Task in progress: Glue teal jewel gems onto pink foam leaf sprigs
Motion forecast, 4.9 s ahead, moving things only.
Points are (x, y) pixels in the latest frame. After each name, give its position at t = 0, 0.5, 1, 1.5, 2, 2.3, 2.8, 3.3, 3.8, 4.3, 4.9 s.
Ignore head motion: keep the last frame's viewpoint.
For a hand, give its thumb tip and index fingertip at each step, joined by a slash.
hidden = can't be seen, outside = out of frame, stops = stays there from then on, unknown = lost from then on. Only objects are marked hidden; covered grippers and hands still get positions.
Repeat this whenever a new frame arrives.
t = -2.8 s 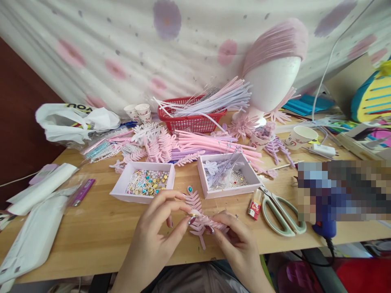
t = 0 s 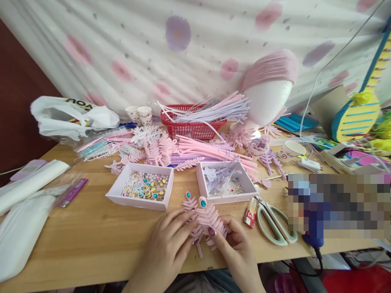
pink leaf sprig with teal gem: (194, 225) (177, 231) (173, 229) (177, 223) stops
pink leaf sprig with teal gem: (210, 221) (197, 225) (188, 222) (195, 219) stops
pink leaf sprig with looped tip: (167, 147) (167, 147) (167, 147) (167, 147) (168, 150) (168, 148) (190, 183) (211, 206) (220, 212) stops
left hand: (187, 233)/(198, 225) (179, 239)/(183, 240) (163, 237)/(174, 238) (133, 179)/(127, 200) (167, 139)/(163, 135) (167, 135)/(163, 132) (186, 172)/(175, 161) (207, 215)/(204, 223) (214, 215)/(210, 238) (218, 219)/(213, 240) (218, 228)/(214, 250)
right hand: (212, 227)/(210, 230) (200, 223)/(202, 219) (205, 220)/(204, 219) (213, 221)/(219, 250) (215, 222)/(219, 251) (215, 220)/(220, 252) (229, 218)/(214, 225) (220, 222)/(214, 231) (225, 218)/(218, 229) (227, 213)/(223, 227) (225, 214)/(222, 224)

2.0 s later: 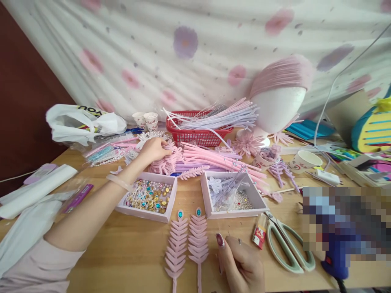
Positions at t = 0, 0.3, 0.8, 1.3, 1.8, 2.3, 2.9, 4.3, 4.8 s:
pink leaf sprig with looped tip: (173, 156) (173, 155) (194, 197) (216, 222) (225, 229) (228, 226) (227, 227) (204, 234) (202, 233)
blue hot glue gun: (338, 240) (338, 240) (338, 240) (338, 240) (338, 240) (338, 240) (338, 240) (338, 240) (335, 228)
left hand: (172, 146)/(168, 141) (172, 141)/(168, 138) (190, 185)/(179, 173) (212, 232)/(209, 240) (219, 233)/(215, 258) (223, 240)/(218, 261) (224, 248)/(219, 273) (207, 226)/(205, 227) (211, 227)/(208, 229)
right hand: (220, 239)/(224, 273) (220, 237)/(226, 273) (237, 239)/(219, 243) (226, 243)/(219, 250) (231, 237)/(224, 247) (234, 232)/(229, 246) (232, 232)/(228, 244) unknown

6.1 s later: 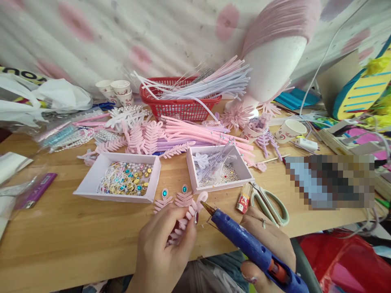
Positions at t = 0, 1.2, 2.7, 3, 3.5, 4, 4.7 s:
blue hot glue gun: (254, 247) (253, 247) (254, 257) (253, 256) (257, 253) (260, 251) (334, 199)
right hand: (239, 275)/(233, 245) (246, 276)/(235, 248) (241, 278)/(240, 251) (242, 275)/(241, 253) (242, 274)/(241, 251) (249, 270)/(241, 247) (311, 186)/(304, 198)

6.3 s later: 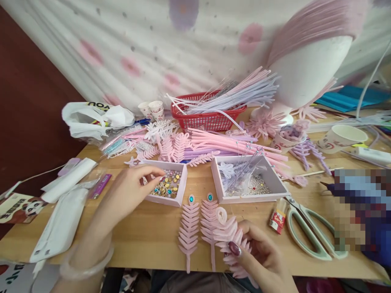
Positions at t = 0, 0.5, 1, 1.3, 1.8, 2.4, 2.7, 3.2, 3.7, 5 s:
pink leaf sprig with looped tip: (232, 240) (226, 236) (227, 235) (229, 235) (229, 233) (232, 234) (233, 230) (231, 231) (229, 230) (224, 228)
teal gem with gold backing: hidden hidden hidden hidden hidden (189, 216) (215, 228) (216, 221) (213, 221) (205, 222)
left hand: (159, 178)/(163, 179) (164, 187)/(168, 193) (168, 182)/(166, 186) (172, 183)/(173, 186) (173, 182)/(172, 187) (183, 211)/(187, 218) (201, 224)/(211, 229) (206, 217)/(207, 223) (203, 216)/(206, 219) (182, 232)/(194, 224)
right hand: (233, 239)/(231, 245) (228, 233)/(228, 243) (229, 232)/(227, 240) (229, 232)/(227, 240) (230, 233)/(228, 241) (230, 238)/(228, 239) (237, 239)/(235, 239) (239, 239)/(233, 238) (250, 237)/(236, 239) (253, 231)/(232, 229)

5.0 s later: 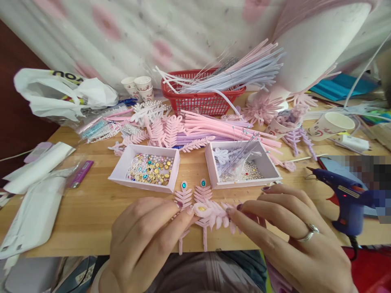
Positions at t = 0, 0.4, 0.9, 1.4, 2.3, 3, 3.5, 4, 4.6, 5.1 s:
pink leaf sprig with looped tip: (221, 215) (225, 215) (222, 214) (224, 216) (232, 203) (225, 206) (222, 207) (221, 207) (221, 203) (223, 213)
teal gem with gold backing: (201, 209) (204, 213) (202, 214) (203, 215) (215, 182) (205, 191) (202, 191) (202, 190) (204, 185) (205, 209)
left hand: (176, 220)/(189, 212) (177, 224)/(192, 219) (177, 222)/(189, 218) (177, 226)/(193, 221) (189, 188)/(203, 180) (191, 186)/(201, 191) (189, 186)/(195, 193) (195, 185)/(195, 192) (188, 176)/(187, 176) (206, 211)/(203, 208)

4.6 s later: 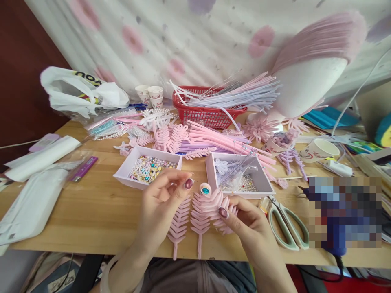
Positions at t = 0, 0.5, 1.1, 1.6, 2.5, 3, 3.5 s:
pink leaf sprig with looped tip: (219, 209) (222, 216) (225, 226) (230, 236) (241, 221) (236, 228) (235, 212)
teal gem with gold backing: (205, 190) (206, 212) (206, 222) (207, 235) (224, 206) (219, 212) (220, 202)
left hand: (193, 181)/(192, 180) (208, 212)/(207, 209) (197, 221)/(198, 228) (177, 232)/(190, 244) (180, 208)/(189, 212) (211, 208)/(220, 208) (187, 198)/(195, 195)
right hand: (219, 208)/(217, 212) (222, 219)/(222, 223) (240, 222)/(230, 223) (255, 238)/(239, 236) (249, 227)/(241, 225) (243, 235)/(237, 233) (252, 222)/(238, 216)

